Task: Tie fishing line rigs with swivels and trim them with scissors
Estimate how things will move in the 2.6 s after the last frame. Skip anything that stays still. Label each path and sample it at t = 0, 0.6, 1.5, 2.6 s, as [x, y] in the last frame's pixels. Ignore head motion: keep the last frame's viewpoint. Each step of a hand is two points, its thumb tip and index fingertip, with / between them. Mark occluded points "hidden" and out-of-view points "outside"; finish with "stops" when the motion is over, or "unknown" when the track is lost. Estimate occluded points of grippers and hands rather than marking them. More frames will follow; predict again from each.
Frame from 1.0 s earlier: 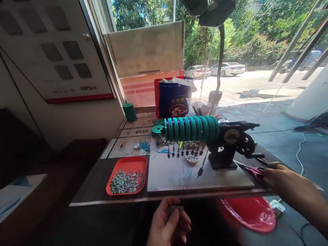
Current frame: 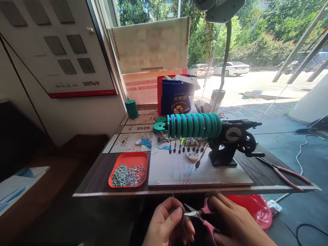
pink-handled scissors: [201, 215] [202, 216] [259, 168] [260, 161]
thin metal needle: [174, 199] [175, 201] [180, 199] [183, 191]
left hand: [184, 206]/[182, 212] [183, 205]/[182, 212] [188, 202]/[180, 187] [188, 197]/[186, 201]
right hand: [215, 230]/[210, 218] [212, 225]/[218, 225] [265, 169]/[266, 168] [186, 208]/[186, 214]

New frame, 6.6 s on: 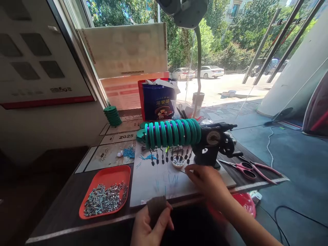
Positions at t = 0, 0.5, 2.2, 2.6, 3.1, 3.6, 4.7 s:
small metal swivel: hidden hidden hidden hidden [110, 234] outside outside
left hand: [171, 204]/[172, 211] [185, 199]/[179, 184] [122, 192]/[123, 197] [117, 190]/[120, 193] [113, 236]/[105, 235] outside outside
right hand: [189, 170]/[186, 172] [187, 176]/[188, 186] [158, 220]/[155, 233] [156, 219]/[153, 232] [158, 232]/[153, 240] [142, 245]/outside [144, 242]/outside

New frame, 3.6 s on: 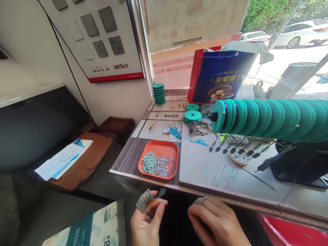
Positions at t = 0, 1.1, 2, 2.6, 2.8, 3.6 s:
small metal swivel: [162, 200] [169, 200] [202, 193] [207, 192] [207, 193] [208, 188]
left hand: [165, 201]/[153, 194] [170, 203]/[161, 196] [196, 206]/[202, 197] [199, 193]/[202, 189] [200, 192]/[202, 190] [200, 188]/[202, 187]
right hand: [195, 211]/[189, 217] [197, 209]/[191, 214] [210, 193]/[203, 192] [216, 190]/[209, 193] [216, 192]/[208, 194] [217, 190]/[209, 191]

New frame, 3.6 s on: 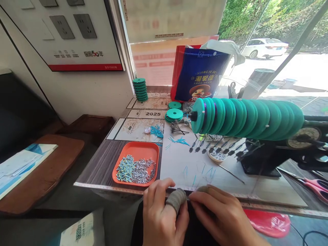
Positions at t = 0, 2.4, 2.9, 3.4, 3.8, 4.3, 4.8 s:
small metal swivel: [188, 197] hidden hidden [218, 192] [222, 196] hidden hidden
right hand: [197, 199]/[190, 201] [237, 189]/[227, 191] [237, 188]/[230, 192] [231, 193]/[225, 199] [228, 201]/[224, 209] [236, 198]/[230, 208] [225, 205]/[230, 218]

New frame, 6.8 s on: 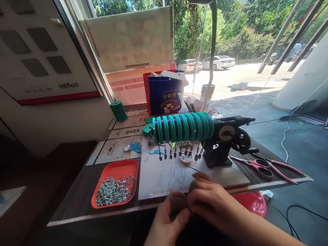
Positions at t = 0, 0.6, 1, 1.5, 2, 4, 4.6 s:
left hand: [190, 209]/[190, 201] [190, 209]/[186, 225] [187, 210]/[188, 216] [189, 211]/[190, 218] [189, 213]/[189, 222] [195, 216]/[191, 213] [186, 205]/[182, 205]
right hand: [189, 205]/[193, 213] [190, 208]/[188, 210] [193, 206]/[191, 209] [186, 210]/[189, 214] [188, 211]/[188, 212] [213, 222]/[209, 217] [202, 218]/[194, 209]

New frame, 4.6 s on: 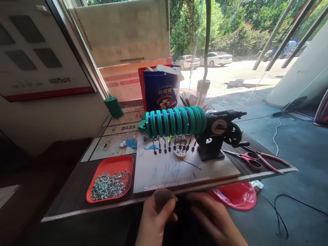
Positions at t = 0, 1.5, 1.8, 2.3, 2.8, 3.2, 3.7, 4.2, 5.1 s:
left hand: [178, 197]/[174, 198] [205, 205]/[199, 215] [197, 203]/[196, 208] [199, 203]/[199, 202] [212, 202]/[209, 206] [218, 199]/[211, 199] [182, 191]/[180, 201] [189, 200]/[181, 210] [190, 186]/[190, 184]
right hand: [194, 209]/[186, 201] [209, 210]/[201, 208] [214, 214]/[203, 216] [218, 218]/[206, 213] [221, 207]/[214, 208] [234, 211]/[225, 216] [178, 194]/[178, 198] [183, 187]/[187, 194] [193, 199]/[192, 205]

